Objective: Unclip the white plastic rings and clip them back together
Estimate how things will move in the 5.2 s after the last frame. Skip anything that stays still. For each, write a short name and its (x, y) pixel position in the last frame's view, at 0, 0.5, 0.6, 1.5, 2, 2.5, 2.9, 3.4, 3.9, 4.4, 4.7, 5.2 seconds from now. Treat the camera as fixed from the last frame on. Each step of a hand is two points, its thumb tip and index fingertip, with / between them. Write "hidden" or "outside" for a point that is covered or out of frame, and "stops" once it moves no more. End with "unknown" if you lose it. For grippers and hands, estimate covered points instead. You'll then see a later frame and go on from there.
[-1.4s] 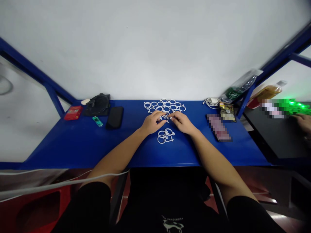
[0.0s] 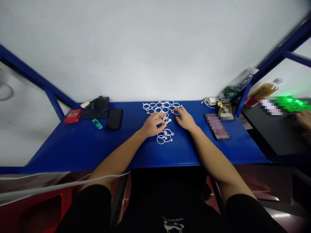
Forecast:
white plastic ring: (171, 127) (176, 132) stops
white plastic ring: (176, 112) (172, 114) (170, 116) (168, 125) stops
white plastic ring: (180, 108) (180, 108) (180, 108) (180, 108) (180, 110) (178, 117) (175, 115) (172, 119) (168, 121) stops
left hand: (166, 125)/(165, 125) (165, 123)/(166, 120) (164, 122)/(167, 117) (167, 125)/(164, 127) (169, 131)/(168, 130) (165, 123)/(165, 122) (165, 123)/(165, 121) (164, 123)/(165, 120) (161, 119)/(162, 120) (160, 118)/(163, 116) (160, 119)/(162, 118) (159, 119)/(161, 118)
right hand: (177, 117)/(172, 110) (173, 116)/(170, 113) (170, 117)/(167, 113) (171, 125)/(169, 126) (177, 116)/(175, 108) (177, 117)/(176, 116) (175, 116)/(172, 116) (177, 118)/(172, 119) (172, 120)/(167, 120) (172, 121)/(165, 118) (171, 120)/(167, 118) (172, 119)/(168, 118)

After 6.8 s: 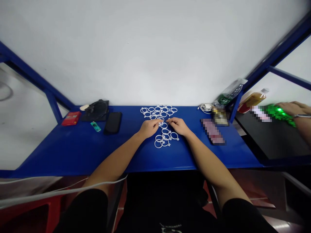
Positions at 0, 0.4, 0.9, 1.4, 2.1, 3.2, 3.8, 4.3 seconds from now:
white plastic ring: hidden (153, 119) (153, 118) (151, 115) (155, 116) (157, 122) (159, 125) (158, 132)
left hand: (157, 123)/(163, 122) (154, 118)/(156, 117) (151, 118)/(151, 118) (152, 116)/(151, 114) (153, 117)/(156, 115) (153, 121)/(157, 123) (156, 123)/(160, 122) (160, 123)/(161, 118)
right hand: (170, 123)/(166, 122) (172, 123)/(168, 125) (174, 122)/(170, 122) (175, 121)/(170, 118) (172, 119)/(170, 119) (175, 119)/(171, 121) (173, 122)/(169, 120) (175, 122)/(170, 118)

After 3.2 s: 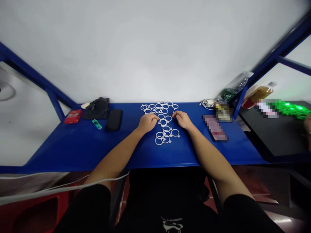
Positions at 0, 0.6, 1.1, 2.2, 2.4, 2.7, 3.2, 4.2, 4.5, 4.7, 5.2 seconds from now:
white plastic ring: (157, 118) (160, 121) (159, 129) hidden hidden hidden hidden hidden hidden hidden hidden
white plastic ring: (174, 115) (172, 117) (172, 120) (172, 121) (172, 121) (172, 121) hidden hidden hidden hidden hidden
white plastic ring: hidden hidden hidden hidden hidden (174, 114) (169, 119) (166, 120) stops
left hand: (153, 118)/(158, 120) (157, 119)/(161, 119) (161, 119)/(162, 115) (160, 120)/(162, 120) (157, 118)/(160, 117) (156, 119)/(159, 118) (154, 119)/(159, 122) (157, 117)/(159, 116) (152, 116)/(153, 114) (154, 119)/(154, 119) (155, 116)/(155, 117)
right hand: (176, 116)/(172, 117) (174, 118)/(169, 116) (176, 118)/(171, 115) (177, 114)/(173, 112) (176, 114)/(172, 113) (177, 115)/(172, 116) (172, 120)/(167, 117) (176, 116)/(175, 112) (179, 113)/(176, 110) stops

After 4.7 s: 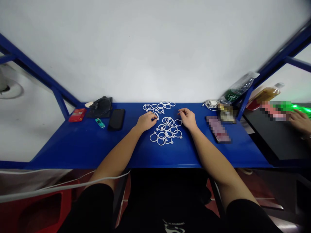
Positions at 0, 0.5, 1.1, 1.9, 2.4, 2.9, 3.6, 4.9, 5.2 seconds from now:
white plastic ring: hidden (181, 110) (175, 113) hidden hidden hidden hidden hidden hidden
white plastic ring: (173, 104) (173, 104) (173, 104) (171, 105) (178, 111) (184, 112) (176, 114) (170, 117) (176, 111)
left hand: (156, 120)/(157, 119) (158, 117)/(157, 118) (157, 116)/(157, 111) (156, 118)/(159, 113) (157, 118)/(160, 114) (156, 117)/(160, 113) (157, 121)/(163, 121) (166, 122)/(169, 119) (159, 115)/(162, 114)
right hand: (181, 112)/(178, 111) (181, 114)/(176, 112) (179, 117)/(175, 112) (168, 107)/(169, 102) (177, 114)/(178, 112) (185, 110)/(184, 111) (176, 112)/(173, 111) (168, 117)/(165, 116) (171, 115)/(169, 111)

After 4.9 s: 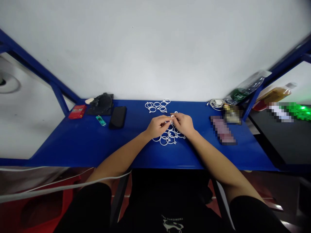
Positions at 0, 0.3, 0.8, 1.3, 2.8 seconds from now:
white plastic ring: (174, 116) (180, 110) (181, 110) (181, 112) hidden
left hand: (170, 122)/(173, 119) (163, 114)/(166, 113) (162, 115)/(166, 114) (161, 118)/(167, 117) (168, 122)/(168, 120)
right hand: (171, 116)/(169, 115) (175, 114)/(173, 110) (180, 112)/(176, 110) (184, 113)/(179, 115) (169, 112)/(160, 108)

